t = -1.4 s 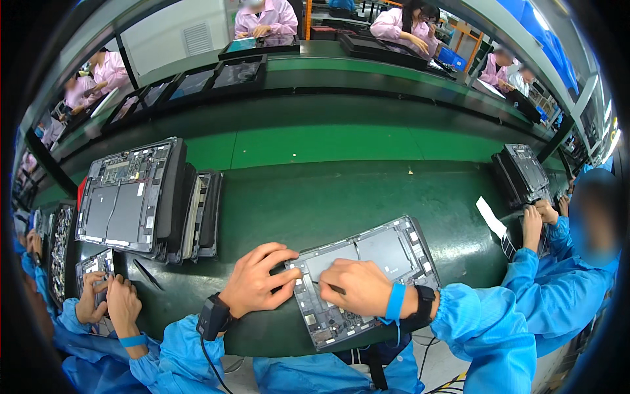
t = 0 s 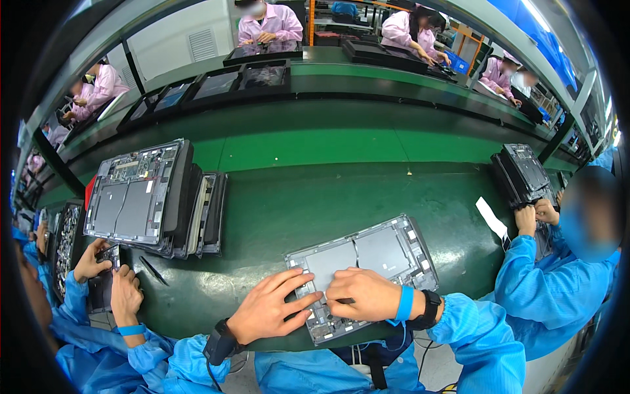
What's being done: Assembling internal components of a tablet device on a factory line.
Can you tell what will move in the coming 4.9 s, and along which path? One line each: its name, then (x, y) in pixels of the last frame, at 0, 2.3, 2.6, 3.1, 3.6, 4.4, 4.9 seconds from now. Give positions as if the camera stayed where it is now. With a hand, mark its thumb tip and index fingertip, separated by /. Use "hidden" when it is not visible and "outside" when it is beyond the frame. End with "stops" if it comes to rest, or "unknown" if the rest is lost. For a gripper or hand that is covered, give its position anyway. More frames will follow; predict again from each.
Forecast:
thin black pry tool: (344, 300) (370, 308) (364, 306) (362, 297) (363, 295) (423, 265) (398, 271)
left hand: (305, 312)/(317, 297) (308, 321)/(323, 306) (310, 322)/(320, 308) (309, 320)/(317, 311) (306, 319)/(316, 310) (332, 299)/(325, 242) (313, 307)/(306, 248)
right hand: (331, 307)/(337, 305) (352, 311)/(362, 307) (350, 305)/(360, 306) (347, 300)/(358, 301) (352, 298)/(360, 299) (407, 260)/(411, 261) (382, 271)/(392, 267)

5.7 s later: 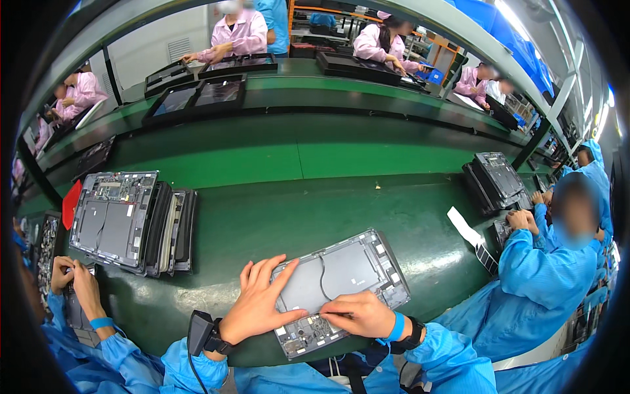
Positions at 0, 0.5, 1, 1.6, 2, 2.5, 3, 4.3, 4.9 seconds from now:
open tablet chassis with grey battery: (337, 293) (329, 291) (348, 309) (93, 214) (103, 209) (114, 203) stops
thin black pry tool: (340, 314) (364, 302) (383, 284) (400, 267) (400, 269) (393, 271) (397, 275) hidden hidden
left hand: (306, 317)/(295, 263) (301, 286)/(280, 250) (343, 301)/(320, 293) (81, 241)/(82, 235) (92, 232)/(83, 247) (191, 318)/(172, 294) (231, 304)/(219, 279) (165, 345)/(155, 316) (130, 351)/(118, 319)
right hand: (327, 318)/(323, 311) (345, 302)/(340, 297) (391, 272)/(385, 268) (391, 263)/(381, 264) (391, 266)/(383, 268) (381, 271)/(372, 269) (387, 272)/(378, 271) unknown

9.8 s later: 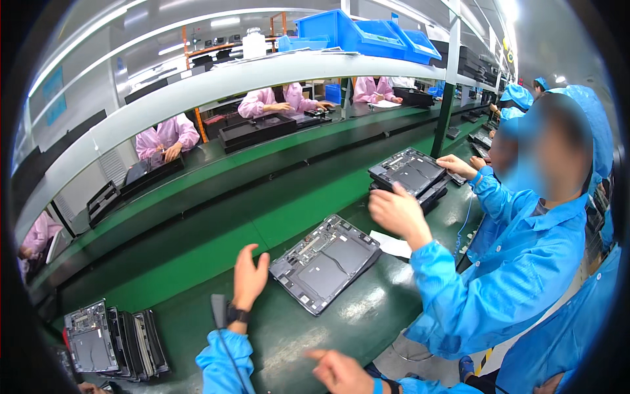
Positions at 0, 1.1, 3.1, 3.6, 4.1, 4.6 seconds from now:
open tablet chassis with grey battery: (325, 263) (325, 263) (294, 351) stops
thin black pry tool: hidden (371, 269) (297, 374) (305, 370) stops
left hand: (265, 256)/(257, 247) (343, 368)/(355, 357) (286, 384)/(279, 378) (288, 390)/(280, 381) stops
right hand: (313, 371)/(318, 364) (356, 262)/(343, 276) (305, 380)/(292, 375) (297, 377)/(293, 374) stops

